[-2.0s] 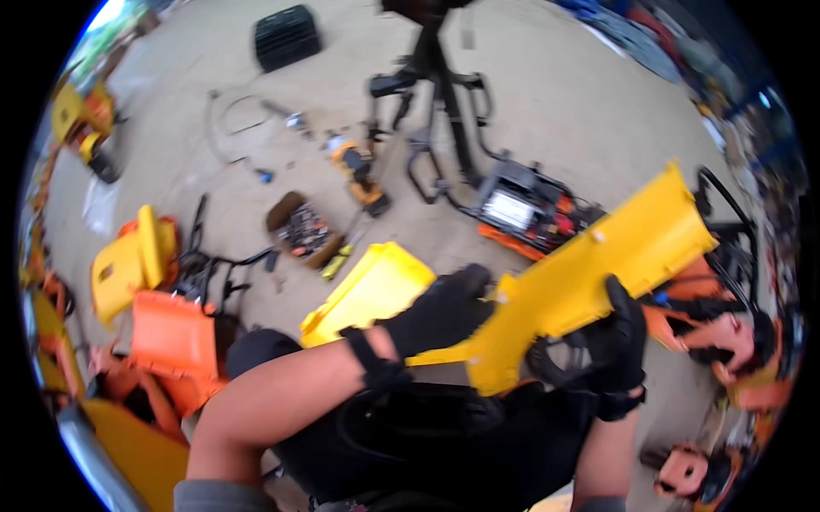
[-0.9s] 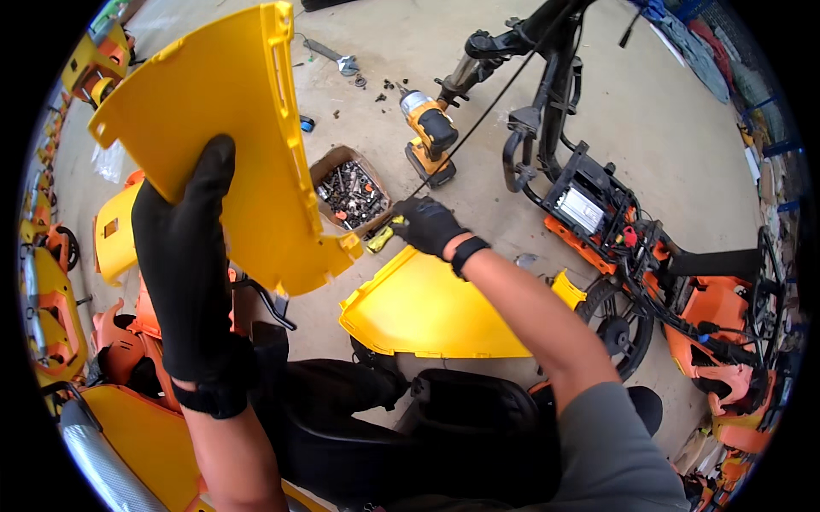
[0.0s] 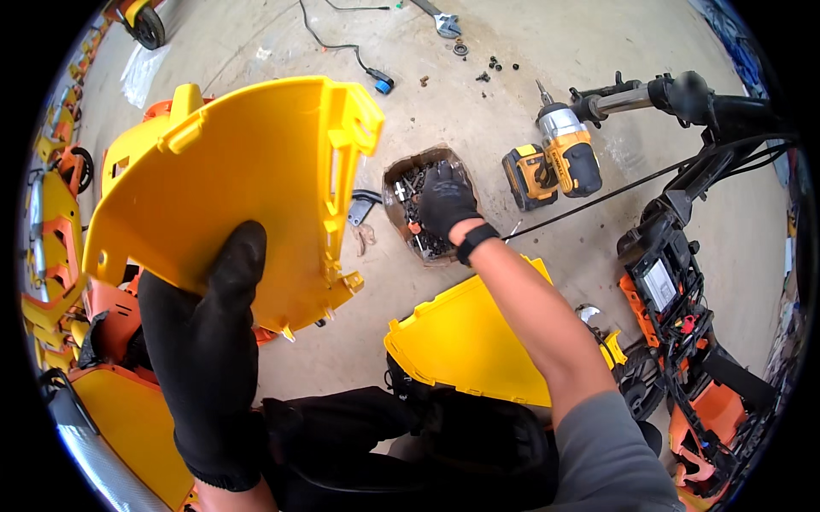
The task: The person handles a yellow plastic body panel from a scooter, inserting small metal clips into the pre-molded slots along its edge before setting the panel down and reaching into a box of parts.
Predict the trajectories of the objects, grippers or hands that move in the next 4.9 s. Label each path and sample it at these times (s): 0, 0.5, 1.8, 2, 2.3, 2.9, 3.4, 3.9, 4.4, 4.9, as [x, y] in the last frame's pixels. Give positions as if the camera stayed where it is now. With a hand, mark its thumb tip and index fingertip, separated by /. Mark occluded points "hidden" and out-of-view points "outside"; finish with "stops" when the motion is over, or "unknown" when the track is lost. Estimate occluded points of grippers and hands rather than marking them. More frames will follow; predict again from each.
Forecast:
curved yellow plastic scooter panel: [243, 192] [262, 192] [274, 213] [292, 201] [284, 200] [262, 206] [282, 202] [377, 306] [648, 487] [617, 475]
small metal clip: hidden hidden hidden hidden hidden hidden hidden [499, 306] [666, 475] [700, 476]
left hand: [249, 232]/[236, 215] [261, 246]/[246, 215] [279, 267]/[251, 228] [286, 265]/[265, 222] [281, 268]/[265, 230] [277, 281]/[260, 240] [283, 272]/[274, 228] [346, 340]/[347, 288] [678, 486]/[681, 441] [647, 468]/[642, 440]
right hand: [419, 212]/[437, 167] [412, 232]/[419, 219] [411, 192]/[418, 178] [420, 187]/[423, 168] [428, 186]/[426, 175] [444, 206]/[441, 198] [438, 212]/[425, 210] [514, 311]/[494, 287] [676, 479]/[677, 464] [701, 483]/[709, 465]

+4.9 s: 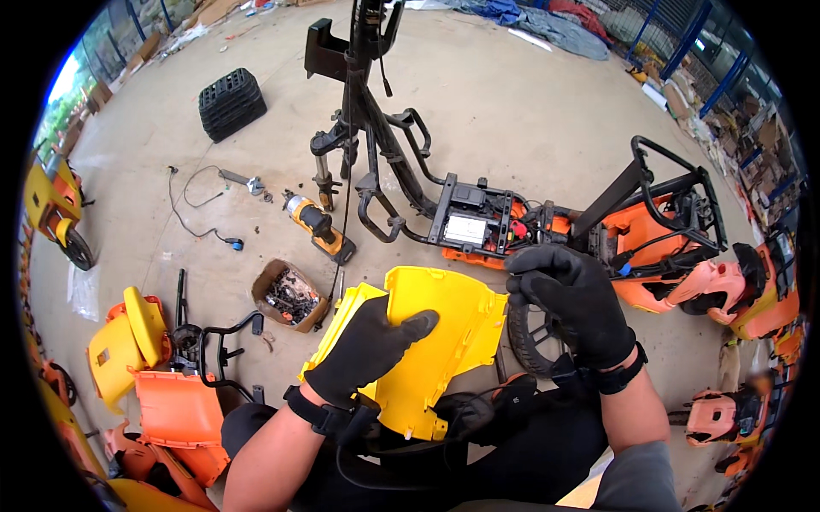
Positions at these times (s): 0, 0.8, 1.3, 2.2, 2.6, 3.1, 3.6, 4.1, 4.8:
curved yellow plastic scooter panel: [425, 343] [444, 304] [441, 293] [445, 281] [445, 283] [446, 283] [435, 272] [378, 246] [393, 264]
small metal clip: [516, 278] [506, 276] [492, 271] [507, 272] [504, 276] [504, 274] [505, 272] [511, 274] [515, 273]
left hand: [432, 317]/[430, 309] [439, 284]/[439, 279] [437, 276]/[436, 271] [437, 274]/[432, 271] [436, 278]/[431, 272] [436, 278]/[433, 272] [427, 266]/[424, 264] [374, 228]/[366, 226] [385, 223]/[386, 221]
right hand: [532, 279]/[516, 263] [519, 286]/[502, 267] [508, 281]/[495, 265] [506, 283]/[502, 261] [504, 288]/[496, 268] [511, 284]/[499, 264] [512, 286]/[500, 267] [513, 279]/[504, 266] [519, 279]/[506, 263]

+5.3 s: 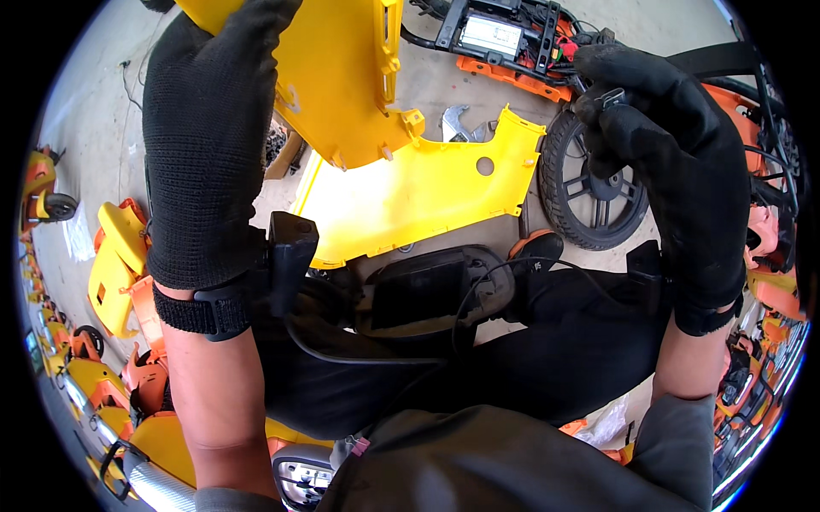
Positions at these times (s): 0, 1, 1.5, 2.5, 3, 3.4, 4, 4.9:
curved yellow plastic scooter panel: [333, 64] [461, 38] [479, 48] [501, 58] [515, 69] [510, 75] [489, 126] [521, 124]
small metal clip: [611, 97] [587, 111] [607, 111] [606, 72] [614, 71] [613, 70] [602, 90] [575, 95]
left hand: outside [419, 61]/[408, 43] [435, 85]/[428, 55] [447, 116]/[445, 53] [454, 131]/[474, 37] [463, 133]/[468, 55] [471, 133]/[469, 104] [523, 217]/[504, 49]
right hand: [619, 116]/[597, 82] [595, 128]/[575, 94] [607, 126]/[587, 98] [609, 89]/[597, 71] [615, 92]/[608, 82] [612, 91]/[607, 84] [598, 119]/[611, 102] [594, 109]/[581, 95]

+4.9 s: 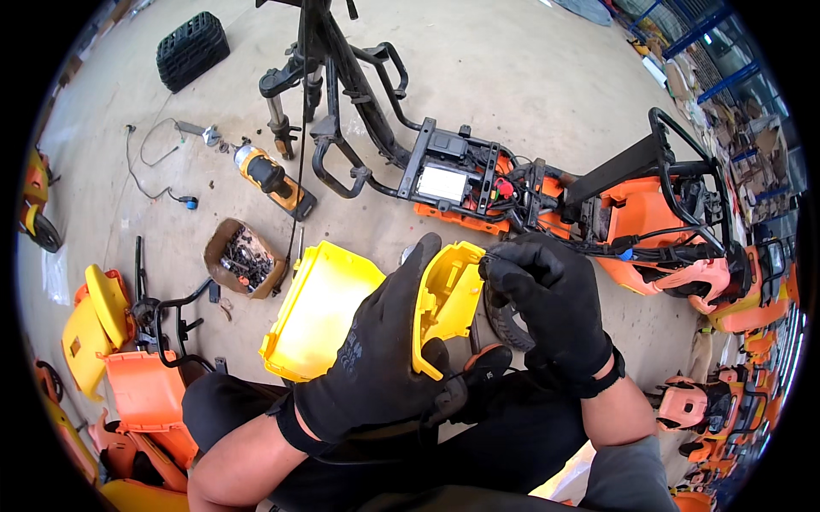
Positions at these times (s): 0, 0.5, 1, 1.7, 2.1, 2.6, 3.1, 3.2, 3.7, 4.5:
curved yellow plastic scooter panel: [446, 292] [444, 298] [448, 304] [450, 308] [454, 313] [454, 324] [432, 315] [440, 322] [446, 348] [452, 355]
small metal clip: [484, 261] [484, 265] [484, 271] [481, 276] [486, 280] [492, 285] [499, 290] [508, 299] [519, 338] [527, 350]
left hand: [449, 343]/[437, 248] [448, 352]/[439, 251] [440, 361]/[444, 258] [440, 365]/[449, 263] [443, 370]/[449, 270] [457, 389]/[448, 282] [421, 355]/[444, 262] [428, 364]/[451, 273] [434, 385]/[465, 300] [427, 402]/[467, 305]
right hand: [494, 270]/[490, 258] [496, 274]/[487, 266] [497, 278]/[490, 275] [491, 283]/[487, 278] [487, 293]/[487, 285] [484, 299]/[489, 293] [506, 314]/[481, 254] [500, 326]/[479, 263] [511, 370]/[467, 286] [522, 389]/[476, 304]

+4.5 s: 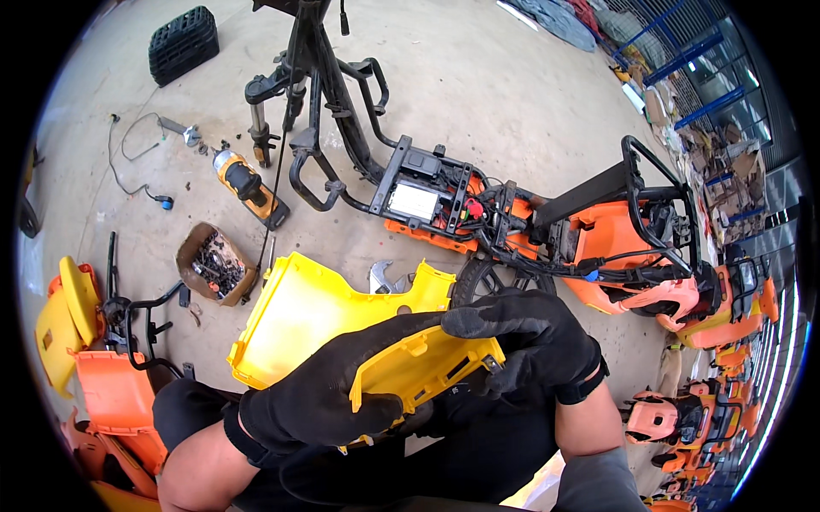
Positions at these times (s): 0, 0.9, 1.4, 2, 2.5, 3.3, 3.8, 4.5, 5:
curved yellow plastic scooter panel: [420, 369] [423, 372] [419, 317] [418, 317] [414, 317] [417, 331] [416, 332] [413, 321] [388, 301]
small metal clip: [492, 365] [488, 363] [470, 296] [455, 282] [449, 282] [460, 292] hidden hidden [451, 276]
left hand: [396, 413]/[435, 321] [415, 418]/[439, 325] [408, 375]/[420, 276] [413, 367]/[416, 275] [412, 367]/[413, 271] [398, 377]/[424, 283] [401, 381]/[428, 288] [391, 369]/[422, 272] [371, 309]/[388, 259]
right hand: [488, 401]/[444, 321] [471, 394]/[452, 330] [484, 317]/[464, 256] [448, 300]/[458, 289] [441, 302]/[452, 275] [441, 306]/[458, 298] [442, 307]/[451, 298] [449, 301]/[457, 291] [440, 299]/[447, 260]

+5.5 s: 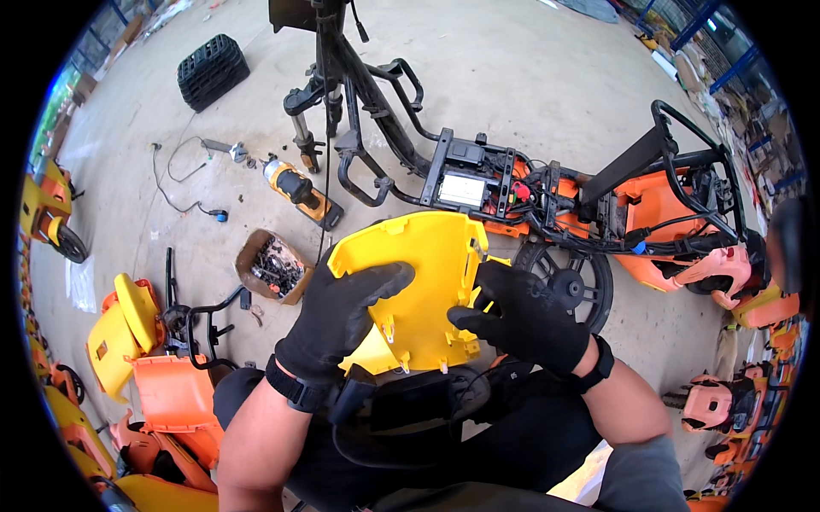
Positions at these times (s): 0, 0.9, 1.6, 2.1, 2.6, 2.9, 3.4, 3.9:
curved yellow plastic scooter panel: [416, 288] [398, 268] [408, 271] [427, 265] [422, 307] [424, 308] [419, 320] [413, 326]
small metal clip: [477, 248] [383, 259] [408, 281] [416, 271] [392, 326] [395, 327] [381, 329] [373, 340]
left hand: [395, 290]/[407, 268] [384, 273]/[387, 239] [396, 276]/[400, 256] [417, 307]/[386, 188] [419, 350]/[405, 274] [417, 349]/[409, 278] [411, 352]/[400, 275] [364, 305]/[387, 268]
right hand: [455, 325]/[460, 278] [457, 322]/[457, 286] [466, 307]/[463, 265] [475, 290]/[472, 251] [456, 313]/[444, 273] [455, 314]/[442, 271] [450, 324]/[438, 277] [452, 326]/[439, 275]

